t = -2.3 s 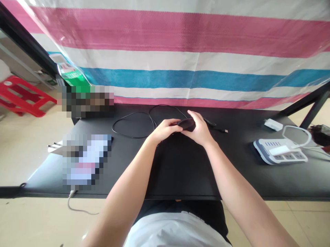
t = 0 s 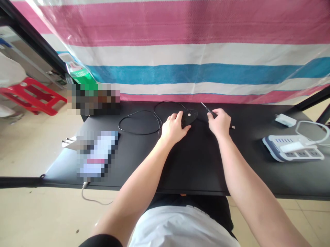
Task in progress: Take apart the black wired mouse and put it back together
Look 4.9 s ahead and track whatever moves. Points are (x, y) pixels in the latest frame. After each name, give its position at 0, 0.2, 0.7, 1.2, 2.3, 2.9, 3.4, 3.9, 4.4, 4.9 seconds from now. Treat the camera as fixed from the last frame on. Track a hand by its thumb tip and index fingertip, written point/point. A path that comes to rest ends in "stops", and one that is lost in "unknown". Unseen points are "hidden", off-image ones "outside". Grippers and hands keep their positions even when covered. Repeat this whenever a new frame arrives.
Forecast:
black-handled screwdriver: (210, 111) (208, 109) (210, 110) (207, 110) (201, 112) stops
right hand: (209, 114)/(210, 113) (208, 111)/(209, 109) (211, 107)/(220, 98) (207, 108)/(217, 97) (202, 111)/(201, 106) (204, 111)/(209, 107) (199, 112)/(206, 105) (201, 111)/(205, 105) (199, 111)/(203, 108) (202, 110)/(204, 108)

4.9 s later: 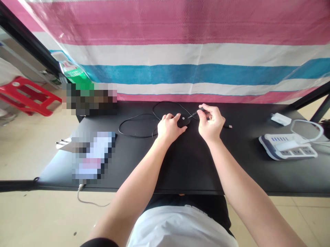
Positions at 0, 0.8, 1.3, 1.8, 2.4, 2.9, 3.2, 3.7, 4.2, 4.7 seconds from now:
right hand: (199, 110)/(201, 108) (197, 111)/(201, 111) (201, 111)/(203, 107) (199, 110)/(203, 107) (200, 111)/(204, 106) (201, 111)/(204, 107) (201, 112)/(205, 106) (200, 109)/(205, 108) (202, 110)/(208, 105) (200, 109)/(207, 108)

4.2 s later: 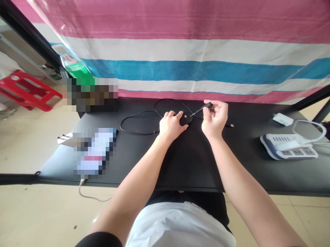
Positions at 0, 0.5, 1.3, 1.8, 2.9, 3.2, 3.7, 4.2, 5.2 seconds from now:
right hand: (205, 108)/(211, 103) (203, 107)/(209, 106) (201, 108)/(209, 105) (204, 107)/(207, 103) (206, 108)/(208, 102) (200, 109)/(205, 104) (205, 109)/(207, 103) (201, 108)/(207, 107) (201, 108)/(205, 107)

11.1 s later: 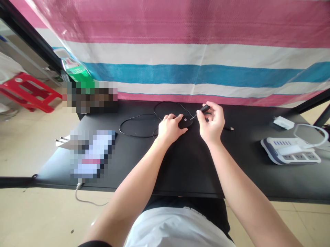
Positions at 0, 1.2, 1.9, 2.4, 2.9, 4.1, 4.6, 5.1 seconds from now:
black-handled screwdriver: (201, 112) (207, 114) (198, 118) (196, 117) (193, 115) (192, 114) (195, 116) (194, 115)
right hand: (199, 112)/(206, 104) (206, 114)/(208, 113) (194, 119)/(193, 118) (191, 120)/(190, 123) (192, 122)/(191, 124) stops

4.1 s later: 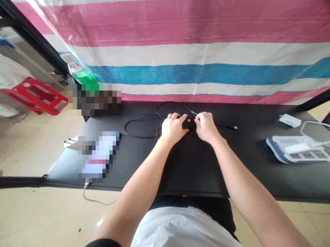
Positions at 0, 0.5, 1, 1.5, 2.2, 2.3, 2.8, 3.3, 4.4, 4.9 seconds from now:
black wired mouse: (185, 123) (181, 120) (181, 119) (189, 120) (191, 119) (192, 119) (192, 113) (187, 116) stops
left hand: (186, 130)/(187, 115) (185, 126)/(180, 114) (185, 125)/(180, 113) (189, 127)/(190, 113) (191, 126)/(191, 113) (190, 123)/(191, 115) (190, 114)/(186, 127) (186, 108)/(185, 117) (190, 113)/(189, 117) (191, 115)/(189, 119)
right hand: (196, 120)/(195, 123) (199, 122)/(197, 122) (198, 122)/(196, 122) (189, 118)/(191, 114) (191, 116)/(191, 115) (192, 115)/(193, 114) (195, 113)/(197, 108) (187, 122)/(193, 113) (191, 118)/(189, 111) (193, 118)/(191, 111)

